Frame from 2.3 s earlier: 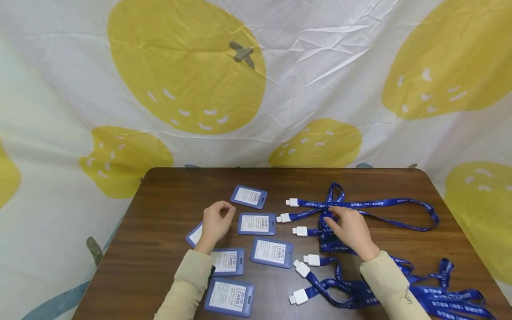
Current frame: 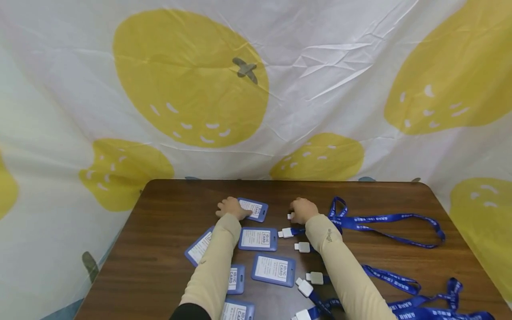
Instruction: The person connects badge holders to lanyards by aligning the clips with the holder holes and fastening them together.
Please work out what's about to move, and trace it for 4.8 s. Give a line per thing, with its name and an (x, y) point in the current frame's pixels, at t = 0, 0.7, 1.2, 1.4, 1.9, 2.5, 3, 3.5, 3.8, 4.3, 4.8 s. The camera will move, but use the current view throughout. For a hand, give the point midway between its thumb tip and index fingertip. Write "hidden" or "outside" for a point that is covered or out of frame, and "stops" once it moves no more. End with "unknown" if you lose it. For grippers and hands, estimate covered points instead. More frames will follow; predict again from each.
blue badge holder: (252, 210) (249, 206) (248, 205) (249, 205) (249, 203) (254, 199) (258, 198) (262, 199) stops
blue lanyard with white clip: (370, 219) (369, 219) (369, 219) (369, 219) (366, 219) (364, 219) (361, 219) (359, 219) stops
left hand: (240, 204) (238, 203) (240, 200) (240, 200) (241, 200) (247, 196) (250, 195) (254, 196) stops
right hand: (286, 213) (288, 212) (287, 215) (287, 215) (285, 213) (285, 204) (282, 202) stops

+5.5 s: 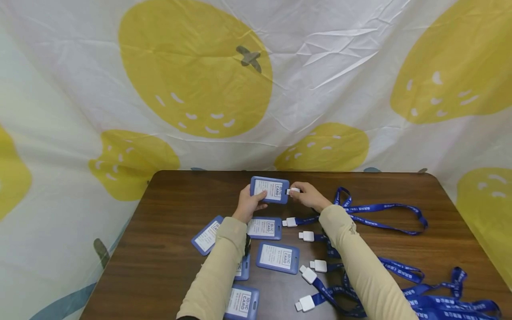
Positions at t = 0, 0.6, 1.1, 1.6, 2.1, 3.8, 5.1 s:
blue badge holder: (270, 190) (270, 193) (270, 193) (272, 192) (267, 192) (263, 200) (263, 199)
left hand: (261, 187) (261, 189) (262, 190) (263, 188) (258, 189) (247, 193) (256, 219)
right hand: (284, 191) (283, 193) (283, 195) (284, 193) (291, 198) (308, 196) (286, 215)

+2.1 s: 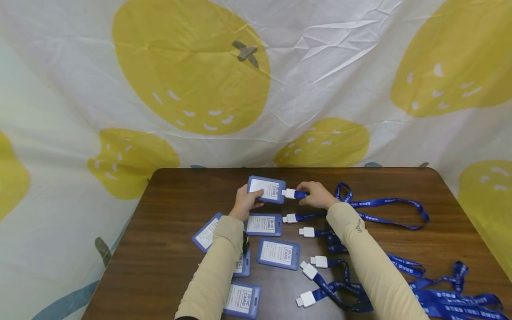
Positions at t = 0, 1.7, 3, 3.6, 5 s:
blue lanyard with white clip: (320, 214) (320, 214) (320, 214) (335, 218) (330, 215)
left hand: (258, 186) (247, 190) (256, 216) (260, 221) (260, 218)
right hand: (291, 194) (308, 192) (286, 212) (282, 217) (280, 210)

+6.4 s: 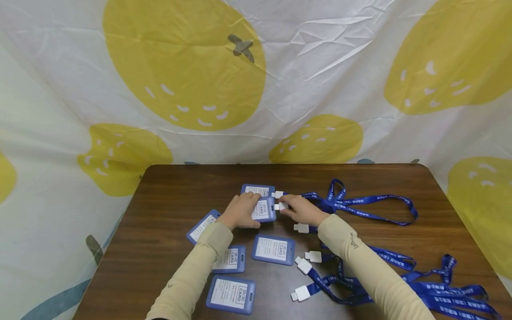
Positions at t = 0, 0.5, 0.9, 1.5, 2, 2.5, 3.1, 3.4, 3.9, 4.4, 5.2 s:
blue lanyard with white clip: (328, 208) (328, 207) (327, 207) (328, 207) (328, 207) (328, 208) (328, 208) (328, 209) (332, 210) (329, 213) (327, 221)
right hand: (273, 203) (274, 203) (274, 202) (273, 201) (272, 201) (272, 202) (271, 202) (272, 203) (274, 203) (289, 206) (307, 204)

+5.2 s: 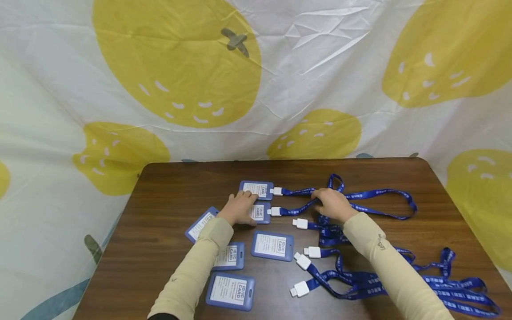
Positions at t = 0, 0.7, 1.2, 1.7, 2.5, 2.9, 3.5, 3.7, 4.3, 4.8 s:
blue badge holder: (272, 245) (272, 245) (272, 245) (272, 245) (272, 245) (271, 247) (271, 247) (271, 246) (268, 235) (267, 225)
blue lanyard with white clip: (336, 231) (336, 231) (336, 231) (336, 231) (354, 243) (354, 244) (353, 245) (354, 245) (350, 249) (347, 249)
left hand: (254, 206) (256, 207) (254, 216) (255, 228) (265, 233) (264, 236) (263, 237) (265, 235) (260, 226) (259, 216)
right hand: (306, 200) (300, 206) (297, 217) (292, 221) (292, 220) (293, 221) (293, 223) (293, 224) (290, 220) (286, 217)

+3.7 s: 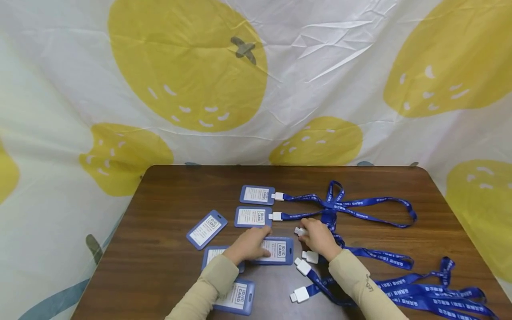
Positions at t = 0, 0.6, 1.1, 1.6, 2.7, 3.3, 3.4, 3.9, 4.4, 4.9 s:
blue badge holder: (272, 250) (269, 239) (269, 228) (271, 228) (274, 226) (273, 226) (273, 226) (273, 230) (264, 236) (263, 239)
left hand: (266, 239) (262, 229) (261, 219) (262, 219) (266, 219) (265, 219) (265, 220) (265, 222) (258, 225) (254, 223)
right hand: (294, 229) (291, 225) (288, 221) (287, 220) (287, 220) (286, 220) (286, 221) (286, 224) (290, 229) (291, 231)

